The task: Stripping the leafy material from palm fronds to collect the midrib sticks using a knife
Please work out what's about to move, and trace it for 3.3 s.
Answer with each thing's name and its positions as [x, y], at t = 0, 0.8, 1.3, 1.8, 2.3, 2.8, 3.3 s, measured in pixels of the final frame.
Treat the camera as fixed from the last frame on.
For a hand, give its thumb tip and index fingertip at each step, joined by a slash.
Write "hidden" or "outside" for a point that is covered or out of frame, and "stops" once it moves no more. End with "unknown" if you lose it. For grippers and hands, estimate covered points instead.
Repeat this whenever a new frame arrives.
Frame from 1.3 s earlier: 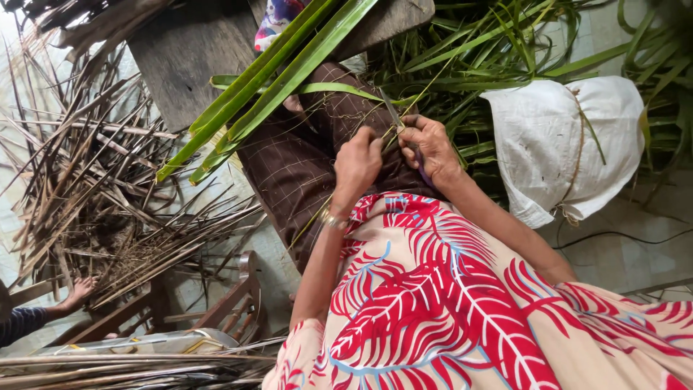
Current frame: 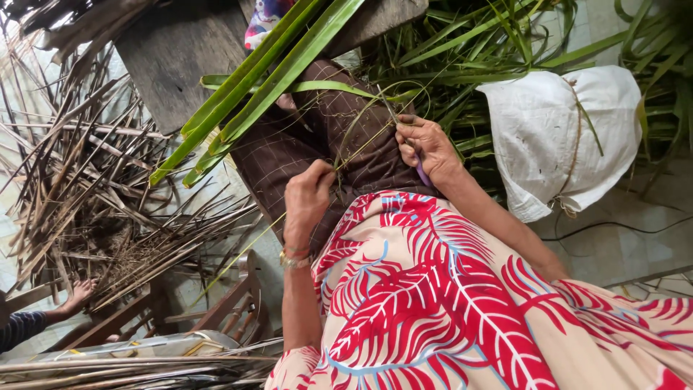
knife with purple handle: [405, 134] [429, 125] [393, 148] [473, 114] [398, 123] [415, 108] [374, 152]
thin yellow-green palm midrib: [334, 171] [312, 181] [357, 140] [363, 137] [396, 107] [385, 117] [385, 110]
left hand: [332, 176]/[333, 174] [308, 186]/[309, 183] [355, 146]/[355, 143] [329, 159]/[329, 156] [354, 153]/[356, 151] [352, 158]/[354, 156] [355, 148]/[360, 147]
right hand: [399, 125]/[399, 117] [427, 105]/[425, 102] [392, 139]/[388, 121] [464, 77]/[466, 63] [392, 124]/[389, 109] [408, 99]/[406, 92] [372, 151]/[369, 133]

